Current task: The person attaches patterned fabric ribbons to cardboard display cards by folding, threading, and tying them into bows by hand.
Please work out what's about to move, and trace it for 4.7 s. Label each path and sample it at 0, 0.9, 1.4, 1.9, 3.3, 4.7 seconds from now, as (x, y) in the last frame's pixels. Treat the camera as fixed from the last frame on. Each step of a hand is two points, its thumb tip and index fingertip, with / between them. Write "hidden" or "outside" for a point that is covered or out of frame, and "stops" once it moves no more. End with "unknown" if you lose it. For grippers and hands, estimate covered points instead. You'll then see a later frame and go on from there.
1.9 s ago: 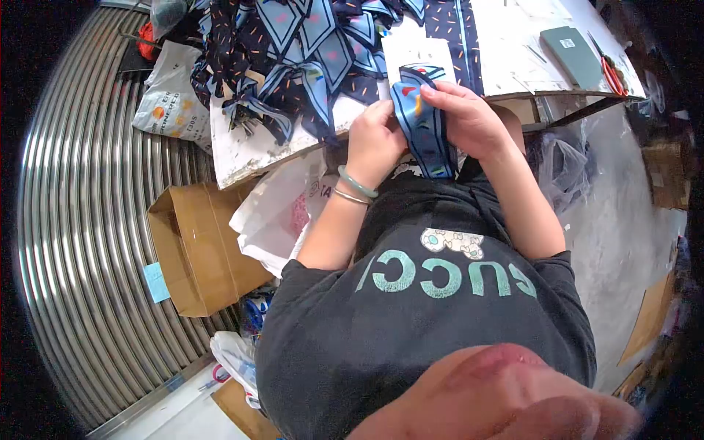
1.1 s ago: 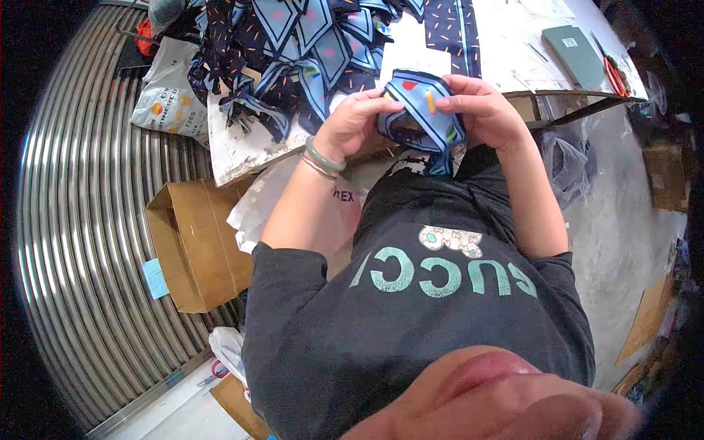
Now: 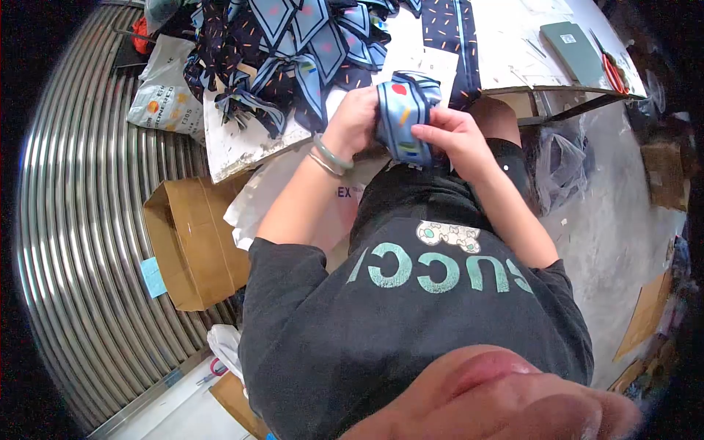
blue and navy patterned ribbon: (405, 115) (411, 109) (407, 110) (407, 109) (395, 101) (394, 95)
white cardboard display card: (424, 70) (431, 67) (437, 69) (430, 69) (419, 95) (409, 93)
left hand: (388, 89)/(402, 86) (412, 97)/(420, 90) (389, 74)/(398, 76) (389, 72)/(392, 73) (376, 67)/(384, 71) (373, 67)/(383, 71)
right hand: (417, 129)/(413, 126) (435, 88)/(438, 73) (430, 89)/(432, 77) (420, 96)/(423, 81) (422, 77)/(412, 61) (435, 89)/(430, 74)

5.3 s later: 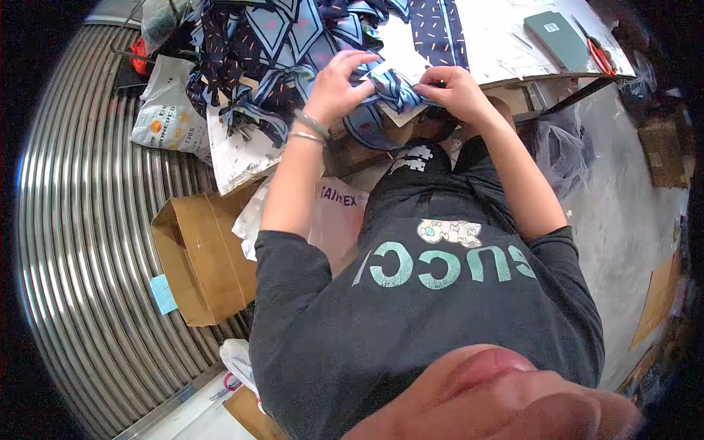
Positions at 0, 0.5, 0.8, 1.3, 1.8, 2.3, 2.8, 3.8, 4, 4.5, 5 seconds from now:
blue and navy patterned ribbon: (392, 92) (409, 101) (411, 106) (409, 101) (417, 86) (426, 93) (429, 88) (428, 82) (430, 79) (443, 76) (438, 94)
white cardboard display card: (404, 90) (414, 94) (418, 98) (419, 94) (419, 79) (424, 88) (433, 86) (434, 92) (438, 90) (442, 92) (439, 103)
left hand: (371, 77)/(369, 57) (381, 88)/(378, 88) (388, 100)/(383, 96) (383, 84)/(374, 91) (384, 86)/(377, 90) (420, 84)/(403, 84) (431, 65)/(428, 68) (418, 53)/(423, 67) (421, 54)/(425, 55) (425, 61)/(433, 55) (428, 59)/(425, 51)
right hand: (423, 89)/(425, 87) (445, 88)/(459, 98) (444, 92)/(448, 88) (447, 100)/(457, 102) (431, 60)/(441, 56) (433, 56)/(442, 58) (431, 57)/(427, 50) (448, 85)/(441, 69) (452, 78)/(450, 72) (499, 71)/(495, 65) (436, 80)/(438, 69)

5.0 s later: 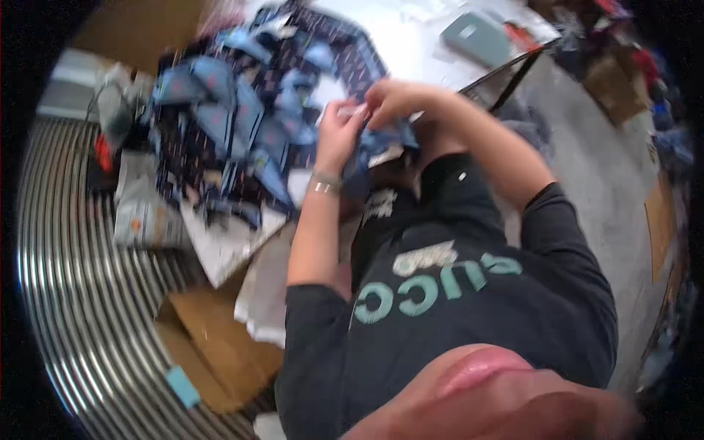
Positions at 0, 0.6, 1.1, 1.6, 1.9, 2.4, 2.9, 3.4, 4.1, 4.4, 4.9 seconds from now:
blue and navy patterned ribbon: (380, 141) (365, 143) (362, 154) (358, 148) (358, 138) (381, 136) (392, 131) (395, 130) (385, 154) (392, 142) (391, 116)
white cardboard display card: (383, 148) (369, 136) (366, 143) (362, 140) (362, 134) (375, 138) (379, 130) (376, 128) (371, 115) (373, 116) (380, 138)
left hand: (361, 111)/(357, 104) (339, 177)/(333, 174) (337, 178)/(339, 179) (337, 132)/(329, 135) (321, 129)/(313, 134) (380, 137)/(371, 122) (378, 134)/(371, 125) (368, 132)/(367, 123) (364, 131)/(364, 121) (367, 132)/(366, 126) (373, 120)/(363, 129)
right hand: (373, 129)/(373, 118) (369, 120)/(372, 120) (370, 134)/(374, 130) (373, 137)/(380, 132) (390, 126)/(395, 120) (379, 119)/(388, 123) (378, 112)/(378, 120) (420, 113)/(402, 119) (388, 157)/(359, 158) (390, 120)/(359, 130) (370, 104)/(365, 113)

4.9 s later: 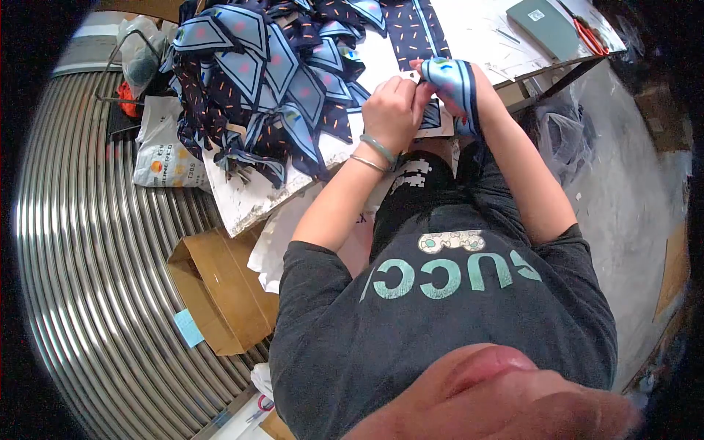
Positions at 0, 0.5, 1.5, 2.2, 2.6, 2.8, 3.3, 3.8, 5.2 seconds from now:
blue and navy patterned ribbon: (447, 90) (424, 105) (410, 105) (420, 110) (416, 102) (423, 99) (421, 102) (420, 104) (413, 107)
white cardboard display card: (429, 110) (419, 110) (419, 110) (419, 110) (419, 110) (419, 110) (420, 115) (421, 121) (417, 109)
left hand: (426, 91)/(412, 98) (388, 100)/(380, 98) (374, 74)/(396, 78) (377, 149)/(388, 148) (377, 81)/(373, 74) (411, 74)/(412, 68) (422, 91)/(424, 87) (423, 102)/(425, 102) (378, 76)/(385, 83)
right hand: (425, 73)/(418, 81) (416, 75)/(417, 86) (416, 81)/(417, 87) (415, 82)/(418, 92) (414, 81)/(411, 84) (420, 78)/(411, 72) (424, 98)/(412, 88) (423, 95)/(415, 90) (439, 88)/(437, 76)

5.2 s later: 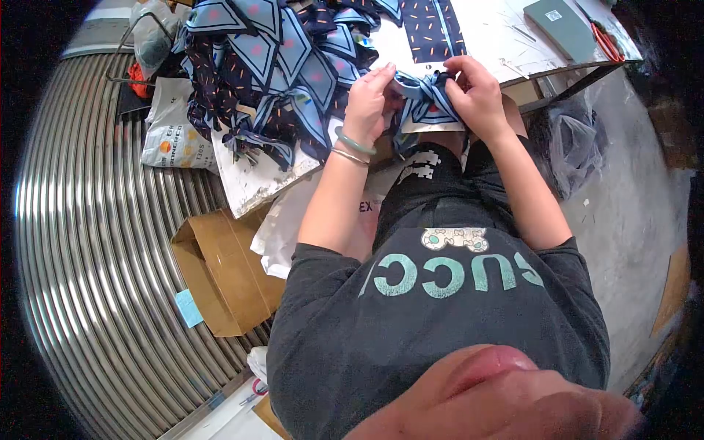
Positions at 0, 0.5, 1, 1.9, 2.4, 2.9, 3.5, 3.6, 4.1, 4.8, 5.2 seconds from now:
blue and navy patterned ribbon: (425, 97) (429, 96) (428, 97) (433, 96) (444, 104) (447, 101) (447, 96) (449, 95) (449, 99) (437, 97) (438, 96)
white cardboard display card: (429, 99) (430, 99) (429, 95) (434, 95) (442, 109) (445, 110) (446, 107) (448, 109) (444, 109) (431, 95) (435, 96)
left hand: (391, 64)/(397, 71) (423, 78)/(425, 79) (420, 78)/(424, 68) (414, 76)/(419, 69) (446, 97)/(441, 81) (445, 94)/(440, 83) (441, 86)/(439, 76) (452, 96)/(443, 79) (448, 100)/(439, 88) (425, 120)/(414, 107) (416, 110)/(411, 103)
right hand: (452, 79)/(450, 68) (451, 79)/(452, 71) (454, 82)/(450, 70) (458, 81)/(457, 64) (455, 81)/(460, 76) (460, 82)/(468, 80) (459, 82)/(468, 80) (461, 81)/(469, 80) (472, 79)/(475, 75) (477, 76)/(475, 59) (475, 80)/(472, 63)

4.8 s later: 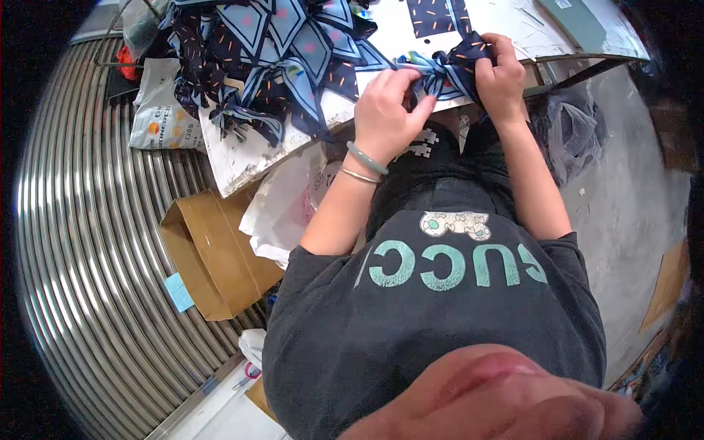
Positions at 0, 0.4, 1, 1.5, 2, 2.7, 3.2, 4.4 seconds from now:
white cardboard display card: (435, 68) (438, 70) (442, 60) (429, 53) (440, 45) (437, 48) (438, 44) (419, 43)
left hand: (427, 94)/(416, 80) (418, 83)/(413, 75) (441, 119)/(448, 94) (443, 104)/(445, 93) (422, 47)/(411, 47) (440, 58)/(430, 46) (435, 58)/(418, 31) (419, 53)/(408, 24)
right hand: (484, 53)/(483, 35) (481, 57)/(479, 40) (481, 47)/(481, 30) (455, 38)/(446, 23) (459, 67)/(469, 57) (475, 87)/(469, 85) (510, 115)/(507, 101) (430, 36)/(429, 35)

